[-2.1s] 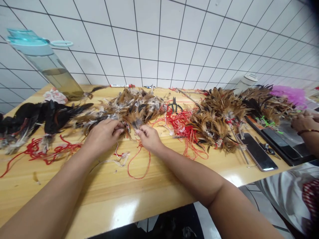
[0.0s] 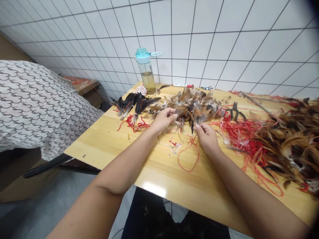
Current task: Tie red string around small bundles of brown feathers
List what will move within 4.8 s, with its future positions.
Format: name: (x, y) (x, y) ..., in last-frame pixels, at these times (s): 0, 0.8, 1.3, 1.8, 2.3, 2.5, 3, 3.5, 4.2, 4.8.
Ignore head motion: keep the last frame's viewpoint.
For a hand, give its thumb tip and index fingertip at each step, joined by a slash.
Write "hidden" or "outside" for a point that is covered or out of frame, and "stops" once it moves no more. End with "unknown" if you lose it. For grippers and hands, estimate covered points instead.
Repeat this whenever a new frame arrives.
small bundle of brown feathers: (198, 118) (199, 117) (194, 119) (194, 121) (196, 119) (196, 118) (196, 118) (192, 121) (200, 117) (202, 116)
left hand: (177, 116)/(176, 114) (182, 118)/(179, 119) (192, 124)/(187, 124) (189, 123)/(188, 122) (171, 118)/(172, 117) (171, 120)/(171, 119) (171, 117)/(172, 118) (190, 126)/(187, 126) (182, 124)/(180, 126) (177, 114)/(170, 119)
right hand: (195, 124)/(197, 131) (196, 124)/(196, 131) (191, 127)/(196, 135) (190, 129)/(193, 135) (193, 126)/(193, 132) (193, 126)/(193, 132) (193, 127)/(193, 132) (191, 128)/(194, 134) (197, 124)/(195, 128) (199, 123)/(196, 128)

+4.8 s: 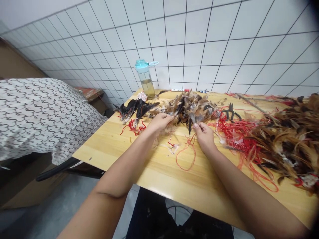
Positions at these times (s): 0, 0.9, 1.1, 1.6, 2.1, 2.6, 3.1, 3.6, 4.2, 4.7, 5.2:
small bundle of brown feathers: (197, 118) (197, 119) (197, 119) (199, 120) (196, 121) (194, 121) (192, 120) (189, 121) (183, 127) (186, 125) (183, 127)
tuft of black feathers: (179, 108) (166, 111) (164, 113) (145, 104) (127, 99) (135, 104) stops
left hand: (174, 116)/(168, 122) (147, 128)/(146, 130) (143, 129)/(143, 131) (124, 124)/(124, 126) (115, 118)/(115, 119) (152, 115)/(153, 116) (157, 119)/(157, 118) (171, 123)/(174, 122) (178, 133)/(180, 132) (173, 124)/(173, 127) (181, 133)/(180, 136)
right hand: (194, 124)/(193, 129) (196, 126)/(193, 130) (197, 127)/(194, 131) (197, 127)/(194, 131) (195, 129)/(193, 132) (194, 128)/(192, 132) (191, 127)/(191, 132) (186, 128)/(187, 134) (179, 134)/(179, 140) (180, 132)/(184, 138) (181, 136)/(181, 142)

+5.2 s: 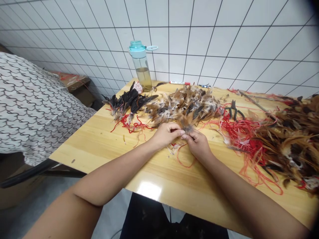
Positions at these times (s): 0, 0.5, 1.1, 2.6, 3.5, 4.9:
small bundle of brown feathers: (186, 125) (179, 124) (179, 123) (183, 122) (192, 118) (193, 117)
left hand: (184, 132)/(182, 135) (184, 126)/(176, 130) (184, 126)/(176, 130) (185, 131)/(178, 131) (161, 114)/(162, 112) (165, 124)/(167, 123)
right hand: (182, 135)/(183, 141) (180, 136)/(182, 142) (182, 134)/(180, 140) (182, 135)/(180, 136) (187, 127)/(189, 135) (190, 126)/(190, 134)

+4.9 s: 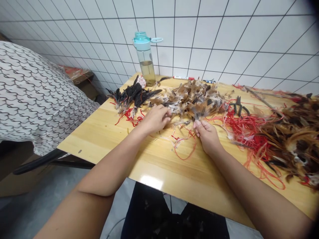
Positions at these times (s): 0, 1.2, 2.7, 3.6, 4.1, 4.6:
small bundle of brown feathers: (197, 112) (190, 116) (187, 117) (201, 110) stops
left hand: (169, 118)/(170, 117) (185, 125)/(182, 125) (181, 126)/(180, 128) (178, 117)/(178, 116) (186, 115)/(185, 117) (184, 112)/(184, 114)
right hand: (194, 120)/(194, 128) (188, 126)/(190, 134) (185, 128)/(183, 133) (197, 118)/(194, 124) stops

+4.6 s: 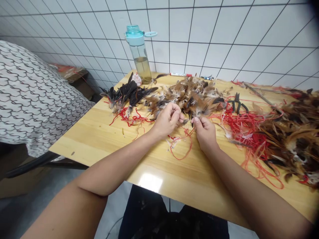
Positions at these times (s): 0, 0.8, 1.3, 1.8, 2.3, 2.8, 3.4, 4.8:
small bundle of brown feathers: (199, 108) (189, 112) (189, 113) (203, 107) (200, 107) (189, 112) (192, 110) (184, 115)
left hand: (180, 110)/(180, 113) (180, 119)/(181, 121) (184, 120)/(185, 122) (185, 123)/(183, 120) (181, 120)/(182, 121) (179, 122)/(179, 122) (179, 114)/(179, 112) (188, 125)/(184, 129)
right hand: (194, 117)/(191, 123) (186, 122)/(184, 127) (182, 123)/(183, 129) (199, 112)/(195, 119) (196, 116)/(191, 121) (188, 123)/(188, 130) (188, 121)/(188, 126) (181, 129)/(181, 136)

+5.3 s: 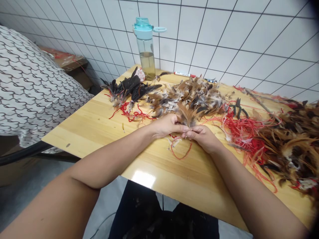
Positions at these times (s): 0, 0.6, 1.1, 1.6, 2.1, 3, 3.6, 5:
small bundle of brown feathers: (188, 116) (183, 112) (185, 113) (183, 111) (183, 111) (186, 115) (187, 114) (199, 110)
left hand: (193, 130)/(190, 130) (190, 117)/(186, 122) (192, 122)/(187, 126) (191, 118)/(185, 124) (191, 120)/(185, 126) (194, 128)/(187, 130) (194, 129)/(188, 130) (176, 111)/(177, 113)
right hand: (185, 133)/(184, 138) (189, 128)/(184, 127) (184, 128)/(185, 134) (184, 130)/(183, 130) (186, 128)/(183, 133) (184, 130)/(182, 136) (186, 131)/(185, 137) (194, 119)/(192, 127)

